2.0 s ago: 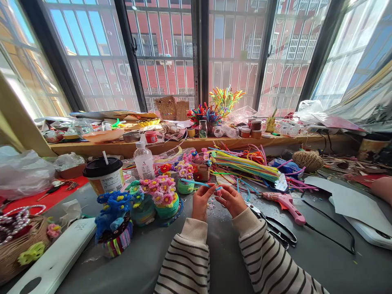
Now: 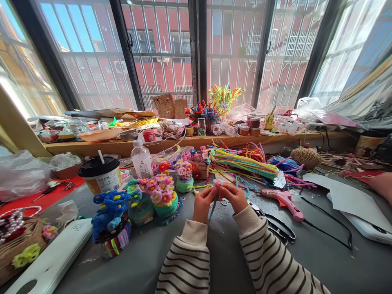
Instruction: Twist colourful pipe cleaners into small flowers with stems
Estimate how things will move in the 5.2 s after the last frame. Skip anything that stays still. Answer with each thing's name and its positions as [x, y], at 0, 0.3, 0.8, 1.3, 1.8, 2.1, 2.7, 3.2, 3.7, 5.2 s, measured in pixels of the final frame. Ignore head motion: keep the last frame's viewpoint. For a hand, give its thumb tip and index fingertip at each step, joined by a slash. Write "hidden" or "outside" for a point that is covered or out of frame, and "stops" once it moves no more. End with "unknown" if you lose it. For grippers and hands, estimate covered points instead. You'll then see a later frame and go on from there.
pink pipe cleaner flower with blue stem: [216, 194] [218, 198] [217, 197] [217, 194] [217, 190] [220, 190] [220, 190] [220, 189] [223, 189] [221, 195]
left hand: [218, 189]/[220, 188] [221, 191]/[222, 189] [218, 190]/[220, 190] [221, 191]/[221, 192] [220, 192]/[220, 193] [222, 192]/[222, 193] [222, 194]/[223, 195] [222, 193]/[222, 195] [225, 195]/[223, 198] [216, 192]/[215, 197]
right hand: [220, 189]/[215, 186] [223, 185]/[217, 183] [223, 187]/[218, 185] [222, 188]/[217, 187] [220, 188]/[215, 187] [222, 188]/[219, 189] [221, 188]/[219, 190] [221, 188]/[219, 191] [223, 190]/[222, 192] [222, 188]/[221, 189]

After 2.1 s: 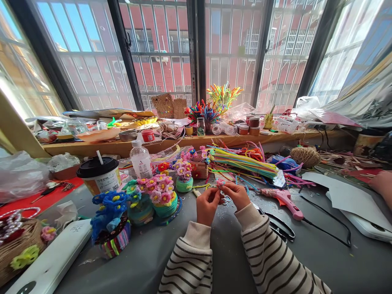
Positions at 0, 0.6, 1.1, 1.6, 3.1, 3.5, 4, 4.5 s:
pink pipe cleaner flower with blue stem: [219, 189] [220, 189] [220, 189] [223, 189] [220, 194] [216, 204] [213, 200] [215, 206]
left hand: [221, 192]/[222, 193] [222, 193]/[223, 194] [222, 193]/[222, 194] [224, 195]/[223, 198] [216, 191]/[215, 196] [216, 193]/[218, 192] [213, 192]/[213, 191] [216, 195]/[214, 197]
right hand: [221, 187]/[218, 189] [221, 188]/[219, 190] [221, 188]/[219, 190] [223, 190]/[222, 192] [221, 187]/[220, 189] [216, 196]/[215, 202] [212, 200]/[213, 203] [218, 191]/[215, 190]

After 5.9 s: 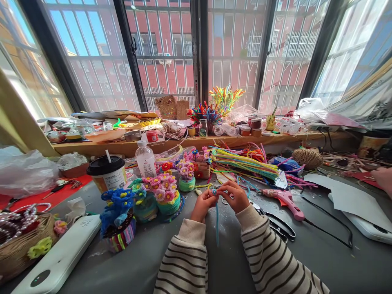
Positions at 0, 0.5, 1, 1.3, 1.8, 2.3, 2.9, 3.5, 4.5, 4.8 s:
left hand: [219, 197]/[212, 199] [219, 197]/[212, 200] [218, 194]/[219, 194] [218, 194]/[219, 194] [220, 196]/[219, 196] [218, 194]/[219, 194] [217, 195]/[215, 196] [217, 194]/[215, 196] [220, 197]/[214, 201] [220, 197]/[218, 198]

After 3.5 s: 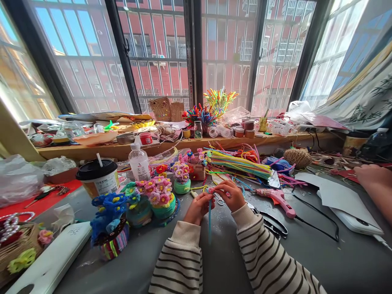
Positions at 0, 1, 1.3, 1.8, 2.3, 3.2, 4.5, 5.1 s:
pink pipe cleaner flower with blue stem: [210, 206] [210, 205] [211, 205] [211, 204] [206, 195] [203, 197] [203, 194] [202, 190]
left hand: [212, 196]/[211, 197] [215, 198]/[210, 203] [215, 198]/[213, 199] [212, 196]/[211, 195] [206, 191]/[206, 191] [200, 189]/[199, 186] [207, 193]/[206, 188] [204, 191]/[203, 188]
right hand: [216, 191]/[214, 190] [212, 193]/[213, 195] [213, 192]/[213, 194] [217, 190]/[213, 189] [212, 193]/[209, 195] [206, 206]/[208, 207] [203, 206]/[206, 204] [205, 203]/[206, 204]

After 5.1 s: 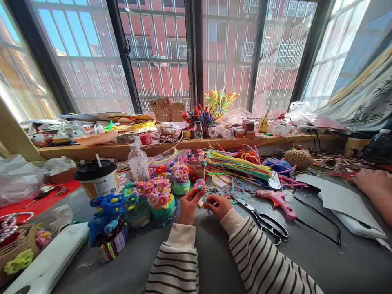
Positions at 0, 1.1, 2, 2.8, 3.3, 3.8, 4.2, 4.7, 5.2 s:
pink pipe cleaner flower with blue stem: [201, 191] [198, 190] [201, 189] [203, 185] [197, 182] stops
thin dark stem stick: hidden hidden [215, 189] [213, 196] [207, 205] stops
left hand: [203, 192]/[203, 190] [200, 189]/[202, 189] [203, 186]/[206, 186] [205, 185]/[209, 184] [200, 184]/[201, 182] [198, 183]/[200, 181] [195, 182]/[196, 180] [192, 182]/[194, 180] [196, 183]/[198, 181]
right hand: [204, 205]/[205, 206] [221, 203]/[222, 201] [212, 199]/[215, 201] [206, 204]/[211, 210] [202, 216]/[211, 223] [202, 221]/[212, 224] stops

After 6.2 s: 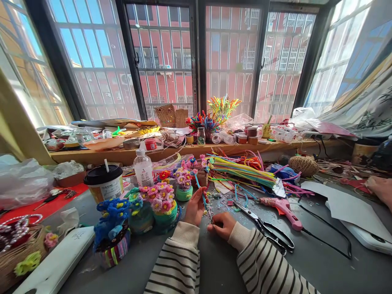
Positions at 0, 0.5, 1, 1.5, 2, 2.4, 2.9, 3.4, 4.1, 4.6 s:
pink pipe cleaner flower with blue stem: [199, 187] [198, 189] [195, 189] [202, 188] [199, 187] [201, 188] [200, 189] [206, 189] [204, 188] [210, 190]
thin dark stem stick: [209, 215] [212, 214] [212, 213] [211, 214] [210, 212] [211, 214] [214, 213] [221, 198] stops
left hand: [201, 190]/[204, 189] [201, 191]/[203, 189] [199, 190]/[201, 189] [205, 192]/[208, 190] [202, 191]/[205, 190] [203, 191]/[204, 190] [202, 191]/[204, 191] [211, 196]/[213, 194] [211, 196]/[211, 195] [213, 198]/[213, 196]
right hand: [205, 228]/[218, 232] [207, 222]/[221, 228] [210, 224]/[221, 230] [209, 225]/[219, 234] [208, 222]/[220, 230] [207, 224]/[222, 229] [208, 222]/[220, 231] [213, 208]/[214, 215] stops

